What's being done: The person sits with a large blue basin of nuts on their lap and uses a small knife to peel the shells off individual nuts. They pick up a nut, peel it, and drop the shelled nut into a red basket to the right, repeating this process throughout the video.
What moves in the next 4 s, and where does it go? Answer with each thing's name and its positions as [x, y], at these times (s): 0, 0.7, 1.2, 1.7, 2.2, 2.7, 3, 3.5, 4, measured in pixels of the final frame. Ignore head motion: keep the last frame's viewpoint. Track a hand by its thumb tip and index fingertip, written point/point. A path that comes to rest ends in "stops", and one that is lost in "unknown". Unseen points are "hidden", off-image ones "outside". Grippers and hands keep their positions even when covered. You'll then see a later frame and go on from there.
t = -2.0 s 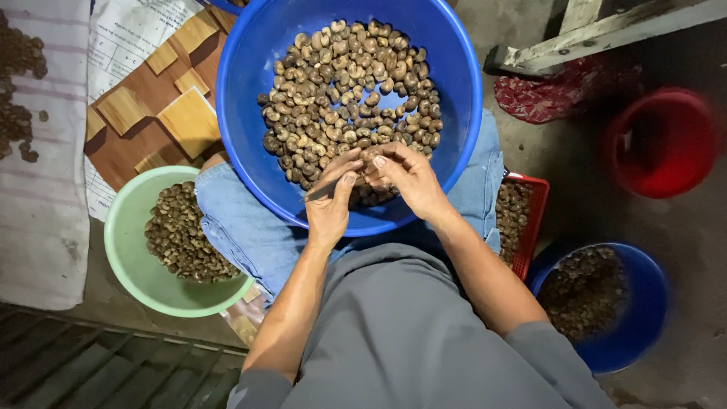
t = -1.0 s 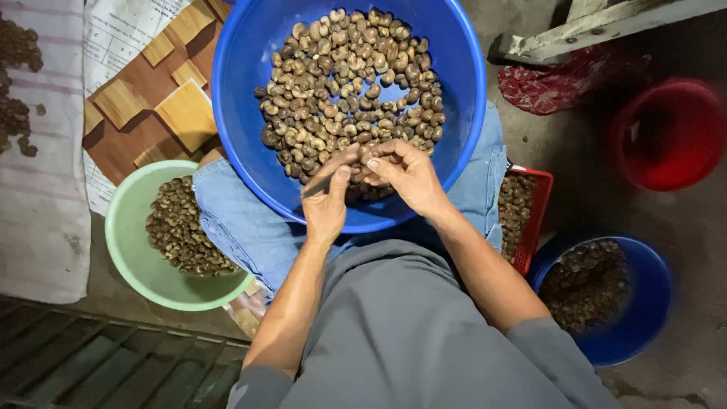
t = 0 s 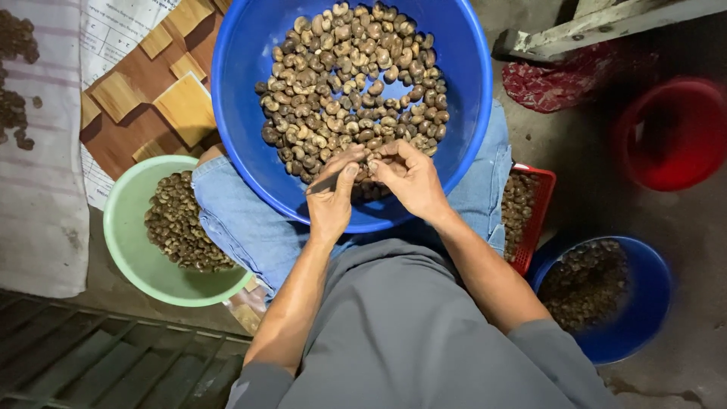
brown cashew nut: [368, 162] [370, 161] [370, 162] [470, 147] hidden hidden hidden hidden hidden
brown cashew nut: hidden hidden hidden hidden hidden hidden [390, 86] [370, 151] [370, 155]
left hand: [354, 165]/[361, 155] [357, 165]/[366, 156] [351, 163]/[359, 153] [351, 159]/[359, 150] [358, 161]/[366, 156] [347, 159]/[356, 149] [338, 156]/[349, 144] [344, 164]/[357, 152] [342, 168]/[355, 155]
right hand: [379, 165]/[382, 156] [380, 165]/[382, 156] [379, 166]/[380, 156] [472, 152]/[474, 147] [532, 193]/[547, 189] [411, 77]/[408, 55] [392, 93]/[394, 79] [376, 157]/[373, 139] [378, 165]/[375, 146]

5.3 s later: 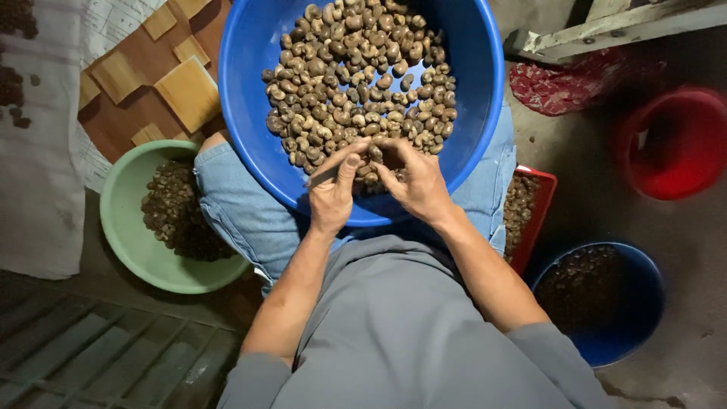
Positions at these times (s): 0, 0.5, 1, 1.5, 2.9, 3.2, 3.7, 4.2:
brown cashew nut: [375, 152] [374, 151] [380, 147] [379, 146] [462, 153] hidden hidden hidden
right hand: [375, 165]/[377, 143] [377, 164]/[379, 145] [384, 157]/[380, 139] [384, 154]/[379, 145] [477, 157]/[458, 141] [529, 193]/[521, 188] [541, 171]/[550, 158] [408, 68]/[411, 42]

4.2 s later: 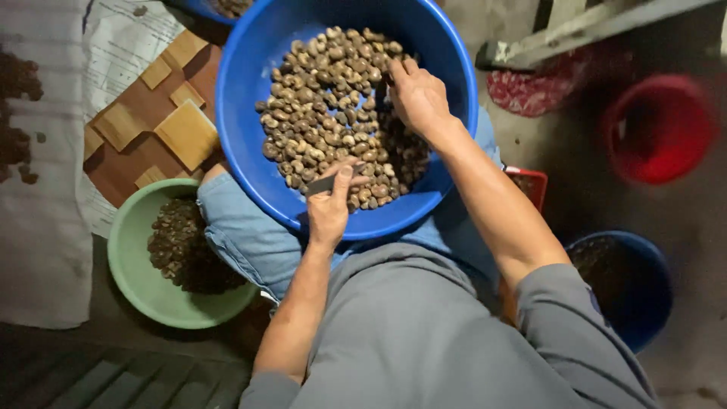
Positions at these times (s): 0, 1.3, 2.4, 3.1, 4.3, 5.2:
small dark knife: [324, 184] [319, 199] stops
left hand: [348, 171]/[356, 162] [345, 176]/[358, 164] [348, 179]/[361, 168] [346, 180]/[359, 167] [359, 184]/[366, 170] [352, 182]/[360, 167]
right hand: [395, 89]/[394, 65] [370, 174]/[368, 164] [372, 176]/[373, 167] [375, 169]/[369, 156] [373, 173]/[364, 167] [375, 180]/[366, 181]

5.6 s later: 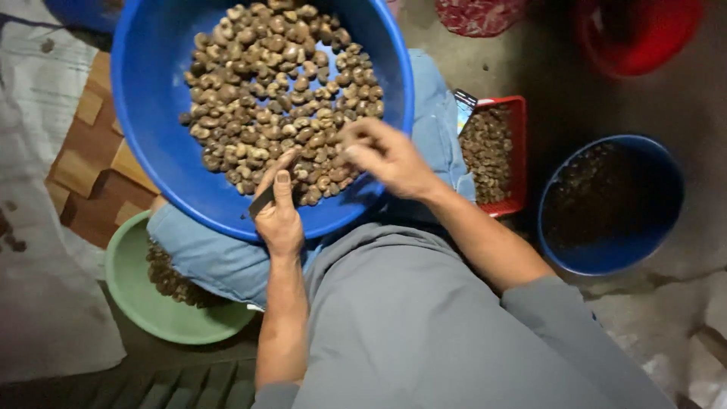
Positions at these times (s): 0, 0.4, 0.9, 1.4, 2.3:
small dark knife: [264, 199] [281, 186] [282, 177] [279, 69] outside
left hand: [280, 172]/[290, 154] [301, 164]/[309, 153] [302, 163]/[305, 156] [318, 202]/[315, 184] [177, 244]/[136, 254]
right hand: [348, 154]/[340, 138] [489, 128]/[494, 128] [453, 140]/[451, 129] [292, 220]/[284, 203] outside

